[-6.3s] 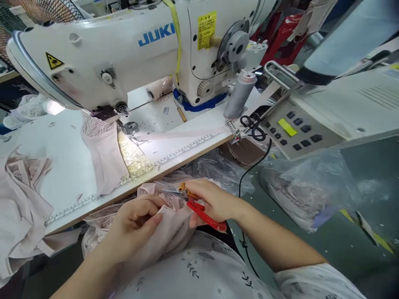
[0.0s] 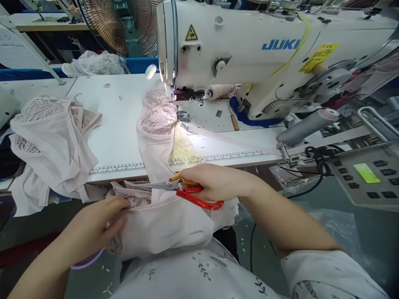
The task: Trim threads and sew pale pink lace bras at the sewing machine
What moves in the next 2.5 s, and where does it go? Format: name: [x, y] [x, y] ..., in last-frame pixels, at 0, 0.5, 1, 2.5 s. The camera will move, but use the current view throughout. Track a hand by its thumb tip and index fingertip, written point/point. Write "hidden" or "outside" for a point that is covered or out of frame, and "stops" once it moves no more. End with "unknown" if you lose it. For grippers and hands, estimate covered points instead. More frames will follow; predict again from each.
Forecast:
red and orange scissors: [182, 189] [168, 181] [159, 180] [183, 218]
pale pink lace bra: [171, 224] [179, 221] [179, 218] [158, 224]
left hand: [125, 217]/[132, 213] [163, 200]/[159, 209] [158, 198]/[155, 200] [145, 194]/[144, 202]
right hand: [192, 195]/[198, 188] [178, 194]/[187, 184] [168, 191]/[180, 182] [183, 240]/[197, 232]

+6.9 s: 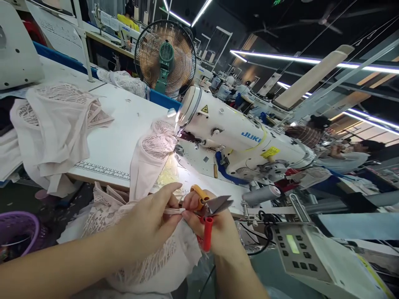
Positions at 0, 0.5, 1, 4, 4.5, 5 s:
red and orange scissors: [206, 213] [190, 214] [184, 224] [226, 267] [173, 210] [131, 247]
pale pink lace bra: [159, 257] [148, 247] [143, 243] hidden hidden hidden
pale pink lace bra: [155, 151] [155, 151] [155, 151] hidden [108, 223] [119, 256]
left hand: [174, 214]/[183, 191] [175, 207]/[162, 214] [169, 204]/[154, 206] unknown
right hand: [184, 214]/[192, 212] [190, 235]/[182, 222] [178, 243]/[189, 234] [172, 244]/[170, 232] [157, 219]/[166, 218] [141, 259]/[151, 245]

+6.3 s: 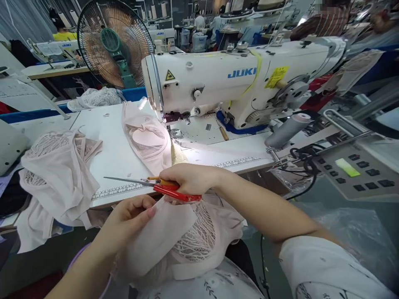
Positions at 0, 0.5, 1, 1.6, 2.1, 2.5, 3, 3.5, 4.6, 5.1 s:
red and orange scissors: [161, 187] [159, 187] [191, 192] [185, 225] [188, 208] [182, 206] hidden hidden [199, 213] [213, 219]
pale pink lace bra: [181, 237] [185, 237] [175, 243] [169, 246] [173, 247] [183, 248] [167, 247] [167, 252] [161, 253] [156, 255]
left hand: [155, 207]/[149, 216] [158, 205]/[150, 213] [156, 200]/[153, 210] [153, 201]/[148, 216] [156, 209]/[157, 218] [167, 225]/[167, 214] [145, 232]/[148, 230] [147, 241]/[152, 248] unknown
right hand: [169, 200]/[173, 192] [170, 198]/[174, 189] [182, 219]/[191, 201] [183, 250]/[200, 237] [177, 230]/[191, 221] [180, 226]/[185, 219] unknown

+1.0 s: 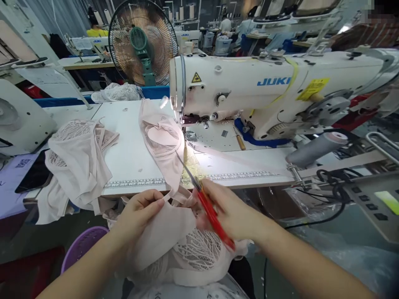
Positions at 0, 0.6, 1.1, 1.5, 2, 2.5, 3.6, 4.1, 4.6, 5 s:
red and orange scissors: [203, 198] [192, 229] [197, 213] [193, 210] hidden hidden [210, 221] [224, 230] [226, 211] [230, 185]
pale pink lace bra: [181, 245] [174, 247] [179, 249] [190, 253] [173, 248] [173, 253] [167, 253] [162, 254] [156, 273] [183, 280]
left hand: [166, 199]/[161, 208] [162, 199]/[156, 213] [165, 208]/[165, 217] [175, 226]/[176, 215] [153, 229]/[155, 226] [155, 238]/[158, 246] unknown
right hand: [191, 223]/[201, 206] [187, 254]/[206, 245] [185, 233]/[199, 227] [188, 229]/[195, 224] unknown

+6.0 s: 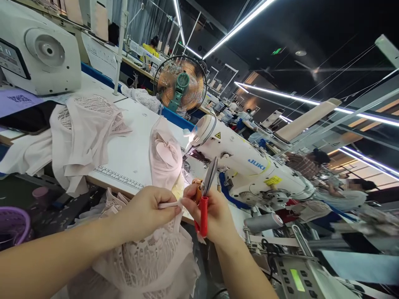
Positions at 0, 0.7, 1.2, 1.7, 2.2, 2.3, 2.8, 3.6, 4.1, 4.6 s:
red and orange scissors: [203, 201] [187, 228] [185, 227] [195, 221] [191, 227] [192, 228] [191, 231] [187, 235] [186, 233] [200, 227]
pale pink lace bra: [150, 257] [148, 242] [150, 239] [155, 247] [157, 256] [157, 255] [160, 255] [161, 256] [161, 253] [168, 253]
left hand: [181, 209]/[165, 218] [176, 206]/[167, 212] [177, 206]/[171, 209] [168, 205]/[154, 212] [165, 210]/[152, 218] [165, 210]/[153, 218] [163, 214]/[153, 221] [164, 218]/[154, 225] [168, 215]/[153, 221] [172, 210]/[159, 218]
right hand: [183, 201]/[189, 199] [174, 245]/[179, 236] [176, 234]/[181, 238] [187, 230]/[195, 229] [180, 245]/[201, 234] [180, 245]/[202, 235] [180, 246]/[200, 238] [182, 244]/[194, 241] [182, 243]/[193, 241] [187, 237]/[202, 237]

